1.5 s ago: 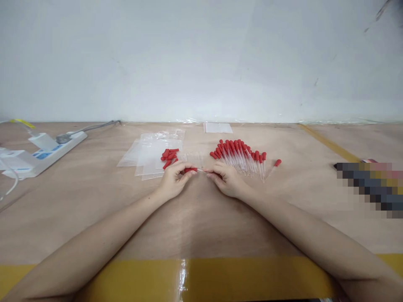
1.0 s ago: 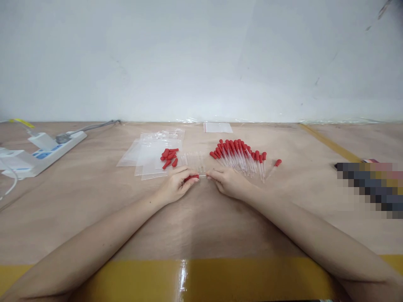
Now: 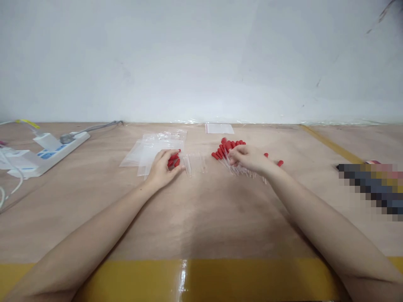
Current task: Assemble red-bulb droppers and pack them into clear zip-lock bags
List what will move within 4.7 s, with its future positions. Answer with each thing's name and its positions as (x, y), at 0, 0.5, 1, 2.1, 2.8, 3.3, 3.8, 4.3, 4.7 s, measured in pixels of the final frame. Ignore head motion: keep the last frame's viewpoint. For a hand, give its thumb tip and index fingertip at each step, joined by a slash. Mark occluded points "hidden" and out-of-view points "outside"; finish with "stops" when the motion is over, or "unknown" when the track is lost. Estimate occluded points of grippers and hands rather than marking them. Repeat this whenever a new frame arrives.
red rubber bulb: (225, 141) (245, 149) hidden hidden hidden hidden hidden hidden hidden
red rubber bulb: hidden hidden (173, 159) (192, 172) (196, 181) (196, 183) (247, 136) (257, 155) hidden
clear dropper tube: hidden hidden hidden (207, 174) (208, 179) (207, 183) (255, 151) (264, 169) hidden
left hand: (185, 166)/(181, 152) (181, 165)/(178, 163) (175, 161)/(177, 154) (197, 175)/(198, 171) (200, 182)/(201, 184) (201, 186)/(203, 184) (175, 159)/(174, 157) (174, 161)/(171, 160) (173, 159)/(169, 155)
right hand: (230, 152)/(230, 161) (245, 152)/(251, 157) (205, 160)/(206, 155) (211, 177)/(208, 177) (213, 178)/(209, 180) (208, 182)/(207, 188) (250, 145)/(249, 152) (256, 156)/(261, 162) (199, 162)/(202, 161)

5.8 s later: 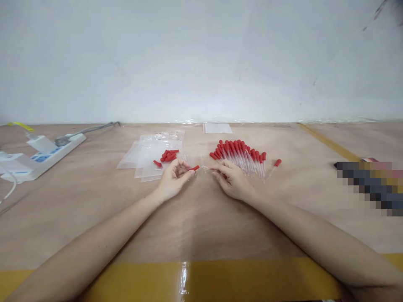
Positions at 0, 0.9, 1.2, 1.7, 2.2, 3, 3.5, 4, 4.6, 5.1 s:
red rubber bulb: (194, 169) (192, 172) (193, 178) (194, 183) (214, 148) hidden hidden hidden hidden hidden
clear dropper tube: (209, 169) (205, 175) (206, 178) (206, 183) (224, 162) hidden hidden hidden hidden hidden
red rubber bulb: hidden hidden hidden hidden hidden hidden (164, 159) (191, 168) (193, 178) (195, 184)
clear dropper tube: hidden hidden hidden hidden hidden hidden (201, 157) (209, 170) (206, 179) (206, 184)
left hand: (196, 172)/(189, 169) (197, 175)/(197, 173) (198, 180)/(199, 178) (200, 186)/(202, 183) (184, 166)/(183, 155) (171, 161)/(169, 160) (167, 162)/(167, 160) (197, 172)/(195, 168) (198, 180)/(199, 177) (201, 188)/(203, 184)
right hand: (215, 173)/(208, 170) (209, 180)/(203, 177) (214, 178)/(204, 177) (209, 182)/(208, 188) (224, 160)/(223, 165) (216, 157)/(220, 162) (203, 162)/(206, 161) (215, 174)/(210, 172) (212, 180)/(205, 181) (210, 184)/(204, 187)

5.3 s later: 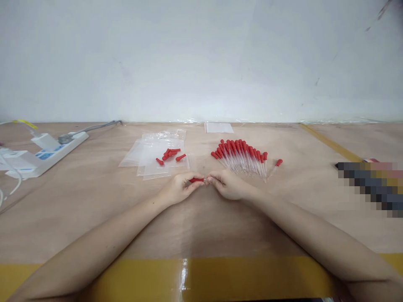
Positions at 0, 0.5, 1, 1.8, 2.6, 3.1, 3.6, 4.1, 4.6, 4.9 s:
red rubber bulb: (197, 180) (209, 151) stops
clear dropper tube: (208, 180) (216, 163) hidden hidden hidden hidden hidden hidden hidden hidden
red rubber bulb: (181, 157) (181, 157) (180, 156) (185, 165) (195, 178) (195, 181) (198, 183) (217, 144) (213, 149) (213, 147)
clear dropper tube: hidden hidden hidden (207, 162) (208, 177) (206, 180) (206, 183) (225, 157) hidden hidden
left hand: (202, 183)/(206, 180) (169, 156)/(169, 155) (183, 159)/(182, 156) (191, 167)/(191, 164) (198, 180)/(201, 180) (199, 183)/(201, 183) (199, 187)/(202, 183) (171, 155)/(168, 150) (170, 160)/(166, 154) (170, 153)/(165, 150)
right hand: (210, 181)/(208, 188) (214, 157)/(217, 161) (199, 157)/(205, 157) (210, 165)/(210, 167) (212, 177)/(209, 179) (208, 180)/(209, 184) (205, 181)/(208, 192) (221, 154)/(222, 160) (213, 152)/(217, 154) (193, 157)/(200, 159)

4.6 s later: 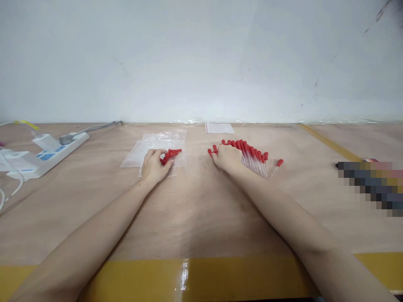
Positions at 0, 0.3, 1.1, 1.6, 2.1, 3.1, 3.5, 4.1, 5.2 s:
red rubber bulb: hidden (162, 157) (173, 150) (196, 165) (194, 171) (197, 180) (213, 145) (216, 148) hidden
clear dropper tube: hidden hidden (209, 155) (211, 168) (208, 173) (208, 180) (221, 158) hidden hidden
left hand: (171, 160)/(167, 154) (171, 153)/(166, 150) (175, 152)/(175, 144) (198, 170)/(200, 165) (199, 173)/(200, 172) (203, 183)/(203, 182) (169, 152)/(167, 148) (167, 156)/(165, 154) (165, 153)/(162, 153)
right hand: (214, 152)/(218, 154) (194, 157)/(200, 159) (210, 158)/(209, 156) (213, 171)/(208, 170) (210, 175)/(206, 177) (208, 179)/(208, 188) (218, 155)/(221, 163) (214, 150)/(221, 154) (197, 161)/(200, 167)

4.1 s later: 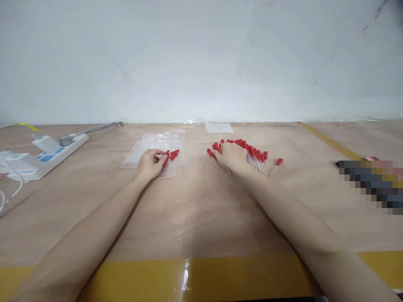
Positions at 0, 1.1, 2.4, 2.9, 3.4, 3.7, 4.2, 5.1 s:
red rubber bulb: hidden (164, 151) (198, 181) (196, 181) (223, 143) (245, 145) hidden hidden
clear dropper tube: hidden hidden (209, 179) (207, 181) (232, 155) hidden hidden hidden
red rubber bulb: hidden hidden (162, 163) (162, 163) (162, 161) (162, 160) (161, 159) (166, 152)
left hand: (166, 156)/(164, 155) (164, 154)/(161, 153) (201, 183)/(204, 182) (202, 183)/(203, 184) (174, 155)/(172, 151) (164, 155)/(162, 154) (172, 158)/(170, 157) (174, 153)/(171, 153)
right hand: (213, 150)/(221, 154) (196, 161)/(200, 167) (214, 178)/(210, 179) (209, 180)/(209, 187) (230, 152)/(232, 159) (243, 148)/(248, 153) (209, 163)/(214, 165) (186, 164)/(191, 156)

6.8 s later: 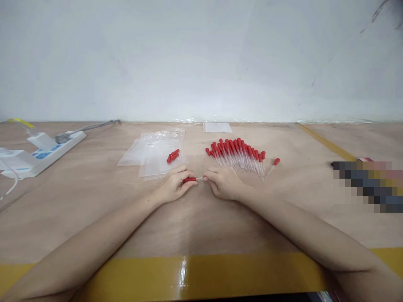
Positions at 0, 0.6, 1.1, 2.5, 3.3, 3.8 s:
red rubber bulb: (190, 180) (194, 163) (204, 151) (204, 152) (204, 152) hidden
clear dropper tube: (202, 179) (206, 171) hidden hidden hidden hidden
red rubber bulb: hidden hidden (165, 159) (189, 167) (193, 177) (204, 149)
clear dropper tube: hidden hidden hidden (203, 168) (203, 176) (214, 159)
left hand: (196, 182)/(197, 180) (187, 167)/(185, 150) (175, 160)/(168, 152) (193, 169)/(195, 167) (197, 179)/(199, 178) (176, 156)/(175, 149)
right hand: (207, 179)/(206, 181) (204, 168)/(205, 177) (206, 157)/(209, 158) (207, 172)/(204, 170) (205, 175)/(206, 181) (209, 159)/(213, 166)

